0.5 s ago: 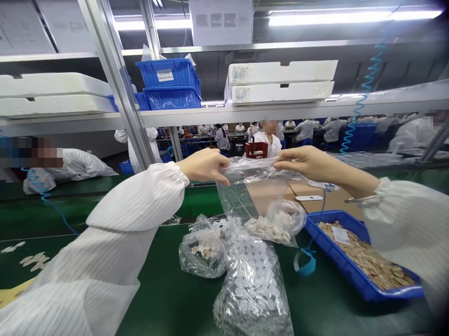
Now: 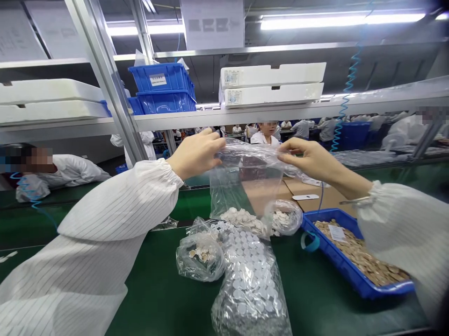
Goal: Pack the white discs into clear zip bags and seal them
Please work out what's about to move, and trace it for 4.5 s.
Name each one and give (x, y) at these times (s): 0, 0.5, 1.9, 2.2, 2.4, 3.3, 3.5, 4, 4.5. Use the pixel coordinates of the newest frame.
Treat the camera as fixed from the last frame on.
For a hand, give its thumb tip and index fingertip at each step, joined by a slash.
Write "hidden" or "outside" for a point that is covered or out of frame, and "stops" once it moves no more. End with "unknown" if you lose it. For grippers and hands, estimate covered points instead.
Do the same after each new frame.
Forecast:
clear zip bag of off-white discs: (246, 191) (170, 190) (135, 267) stops
rolled-down plastic bag of metal-faced discs: (201, 254) (201, 254) (199, 256) (198, 270) (196, 280) (208, 291) (205, 291) (203, 269) (203, 269)
large clear bag full of white discs: (249, 280) (249, 280) (249, 280) (249, 280) (249, 280) (259, 285) (269, 277) (244, 249) (244, 249)
small zip bag of white ring discs: (219, 227) (219, 227) (212, 226) (203, 227) (207, 223) (207, 223) (207, 223) (211, 226) (207, 225)
left hand: (219, 162)/(221, 157) (153, 132)/(139, 137) (205, 277)/(203, 283) (204, 286)/(209, 269) (176, 260)/(176, 247) (213, 281)/(216, 267) (203, 273)/(204, 281) (206, 245)/(207, 246) (204, 244)/(205, 251)
right hand: (280, 156)/(277, 157) (251, 200)/(250, 200) (236, 212)/(235, 215) (218, 217)/(219, 217) (186, 227)/(189, 226) (238, 262)/(239, 244) (248, 256)/(248, 241) (235, 223)/(234, 221) (229, 216)/(230, 220)

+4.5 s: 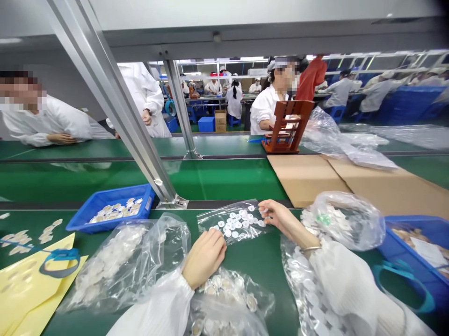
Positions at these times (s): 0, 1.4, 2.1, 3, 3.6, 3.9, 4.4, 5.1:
small zip bag of white ring discs: (233, 223) (236, 226) (236, 223) (231, 226) (236, 232) stops
white ring disc: hidden hidden hidden (225, 236) (282, 276) (282, 287) (276, 297) (276, 296)
white ring disc: hidden hidden hidden (255, 240) (340, 312) (341, 321) outside outside
left hand: (224, 244)/(225, 251) (220, 243)/(220, 248) (228, 242)/(230, 247) (229, 237)/(232, 235) (279, 273)/(286, 284) (277, 270)/(279, 297) (276, 270)/(267, 298) (274, 262)/(269, 299)
right hand: (259, 205)/(259, 209) (269, 211)/(274, 217) (252, 249)/(250, 255) (250, 241)/(255, 238) (281, 289)/(281, 265) (275, 302)/(284, 283) (267, 321)/(276, 279) (268, 314)/(279, 284)

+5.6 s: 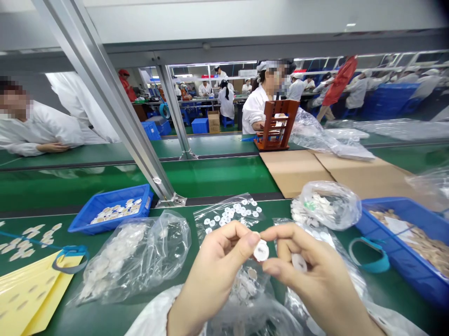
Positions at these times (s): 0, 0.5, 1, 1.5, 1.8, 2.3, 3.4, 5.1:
small zip bag of white ring discs: (229, 214) (229, 214) (229, 214) (229, 214) (229, 214) (224, 220) (226, 218) (221, 223)
white ring disc: (261, 250) (263, 245) (283, 249) hidden hidden hidden hidden hidden
left hand: (260, 232)/(255, 258) (261, 228)/(257, 252) (287, 248)/(280, 257) (287, 248)/(289, 260) (285, 299)/(287, 286) (212, 244)/(214, 244) (204, 235)/(207, 229) (209, 224)/(202, 217)
right hand: (257, 256)/(261, 247) (262, 242)/(259, 243) (283, 233)/(286, 251) (333, 199)/(334, 201) (313, 213)/(322, 225) (245, 213)/(249, 224) (219, 224)/(223, 230) (234, 204)/(236, 204)

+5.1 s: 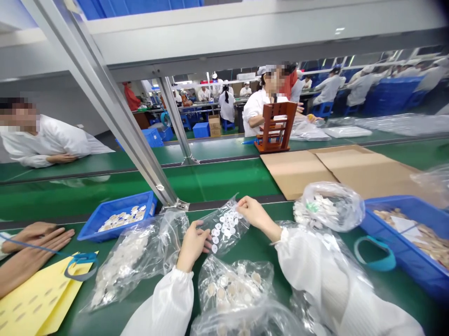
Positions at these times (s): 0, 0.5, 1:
right hand: (237, 208)/(239, 208) (222, 229)/(221, 227) (251, 220)/(252, 213)

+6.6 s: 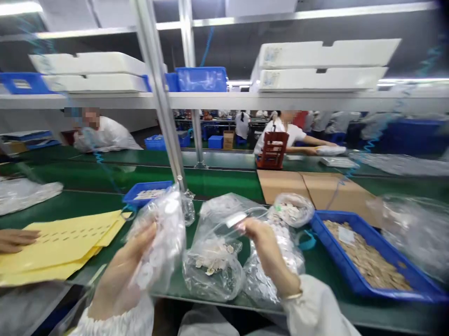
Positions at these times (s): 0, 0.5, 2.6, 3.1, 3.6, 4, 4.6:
rolled-down plastic bag of metal-faced discs: (213, 266) (213, 266) (213, 266) (213, 266) (213, 266) (213, 266) (219, 246)
small zip bag of white ring discs: (227, 255) (248, 271) (229, 227) (227, 220) (225, 210) stops
large clear zip bag with white label: (224, 229) (230, 225) (222, 250) (226, 241) (224, 225) (222, 206) (215, 229)
right hand: (247, 222)/(242, 227) (244, 234)/(250, 242) (208, 305)/(216, 323) (211, 288)/(220, 307) (247, 229)/(240, 237) (235, 242)/(234, 207) (243, 252)/(236, 253)

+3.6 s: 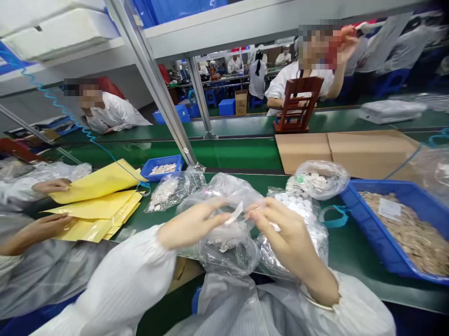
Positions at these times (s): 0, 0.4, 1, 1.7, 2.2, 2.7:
clear zip bag of off-white discs: (175, 189) (175, 189) (175, 189) (175, 189) (175, 189) (66, 170)
rolled-down plastic bag of metal-faced discs: (228, 247) (228, 247) (224, 227) (147, 198) (108, 183) hidden
large clear zip bag with white label: (226, 207) (222, 185) (221, 206) (222, 188) (225, 186) (214, 192)
right hand: (254, 213)/(246, 221) (238, 228)/(239, 185) (252, 230)/(245, 229) (215, 206)/(218, 195) (229, 195)/(233, 185) (194, 230)/(189, 217)

